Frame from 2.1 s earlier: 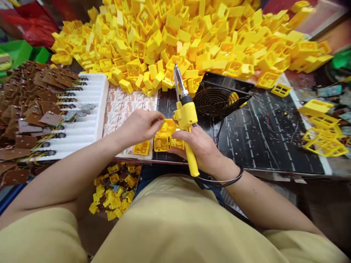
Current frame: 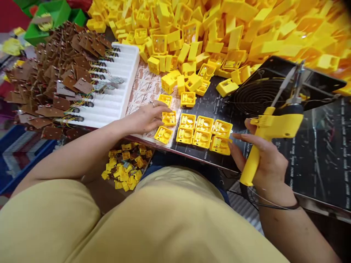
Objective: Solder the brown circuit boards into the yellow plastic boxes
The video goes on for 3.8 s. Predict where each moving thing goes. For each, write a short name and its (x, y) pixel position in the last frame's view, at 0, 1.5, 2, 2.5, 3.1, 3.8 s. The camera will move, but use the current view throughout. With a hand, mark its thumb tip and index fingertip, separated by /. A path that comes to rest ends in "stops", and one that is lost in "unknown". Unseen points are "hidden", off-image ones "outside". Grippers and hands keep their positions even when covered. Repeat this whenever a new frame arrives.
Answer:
yellow soldering gun: (271, 128) (241, 123) (255, 123) (254, 125) (253, 127) (247, 129)
yellow plastic box: (169, 118) (178, 123) (184, 119) stops
small bunch of wired circuit boards: (111, 84) (111, 84) (104, 78) (73, 56) (164, 83) (160, 116)
left hand: (161, 121)/(171, 113) (180, 153)/(188, 122) (121, 95)/(128, 81) (75, 41)/(87, 45) (164, 87)/(170, 82) (157, 102)/(153, 106)
right hand: (228, 146)/(238, 135) (212, 153)/(219, 135) (221, 143)/(227, 127) unknown

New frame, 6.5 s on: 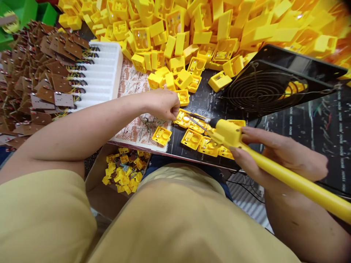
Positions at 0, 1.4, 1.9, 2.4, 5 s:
yellow soldering gun: (230, 136) hidden (216, 128) hidden hidden
left hand: (170, 117)/(171, 119) (175, 112)/(177, 112) (175, 111)/(176, 110) (176, 109)/(177, 110) (172, 116)/(178, 114)

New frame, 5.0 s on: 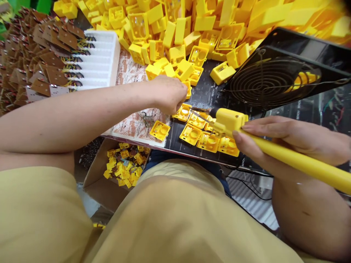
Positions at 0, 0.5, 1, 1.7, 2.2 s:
yellow soldering gun: hidden hidden (207, 117) (217, 127) (208, 157)
yellow plastic box: (160, 131) (160, 131) (160, 131) (171, 132) (170, 132)
small bunch of wired circuit boards: (148, 118) (148, 118) (142, 115) (155, 112) (156, 111)
left hand: (170, 111)/(178, 108) (171, 111)/(180, 106) (146, 116)/(148, 117) (158, 128)/(162, 129) (157, 131)/(158, 134)

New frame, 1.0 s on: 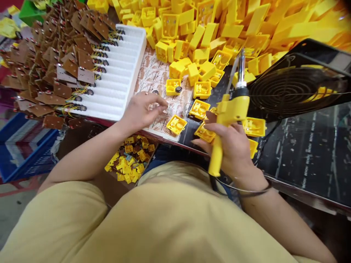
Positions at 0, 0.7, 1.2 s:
yellow soldering gun: (230, 113) (242, 121) (228, 152)
yellow plastic box: (176, 125) (186, 127) (186, 127)
small bunch of wired circuit boards: (159, 107) (171, 107) (172, 106)
left hand: (165, 108)/(166, 109) (174, 122)/(176, 124) (172, 125)/(172, 128)
right hand: (196, 137)/(201, 128) (205, 137)/(213, 135) (233, 162)/(240, 147)

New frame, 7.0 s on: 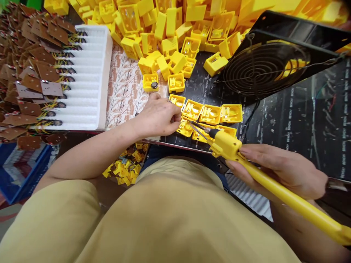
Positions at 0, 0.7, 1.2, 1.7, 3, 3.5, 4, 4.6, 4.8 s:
yellow soldering gun: (227, 146) hidden hidden (232, 150) (270, 116) (233, 110) (235, 108) (231, 108) (230, 108)
yellow plastic box: (228, 132) (228, 132) (228, 132) (228, 132) (227, 136) (218, 133) (201, 132) stops
bunch of brown circuit boards: hidden hidden hidden hidden (46, 87) (46, 87) (42, 78) (55, 73) (43, 73)
left hand: (173, 123)/(173, 126) (175, 121)/(172, 125) (181, 122)/(181, 121) (175, 124)/(174, 128) (176, 123)/(173, 126) (195, 142)/(208, 113) (61, 65)/(35, 56) (64, 72)/(42, 61) (52, 72)/(19, 59)

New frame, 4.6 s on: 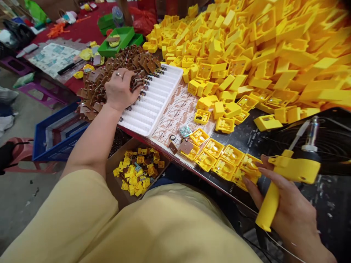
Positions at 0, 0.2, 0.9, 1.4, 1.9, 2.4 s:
yellow soldering gun: (291, 169) (286, 169) (286, 170) (293, 171) (294, 174) (296, 174)
bunch of brown circuit boards: (134, 83) (129, 81) (182, 83) (187, 96) (188, 100) (193, 104)
left hand: (145, 86)/(135, 74) (140, 84)/(125, 71) (192, 79)/(189, 71) (205, 77)/(198, 79) (215, 60)/(217, 58) (195, 134)/(200, 133)
right hand: (243, 176)/(256, 162) (242, 175)/(254, 164) (242, 174)/(253, 165) (246, 174)/(259, 166) (247, 177)/(259, 170) (243, 177)/(257, 171)

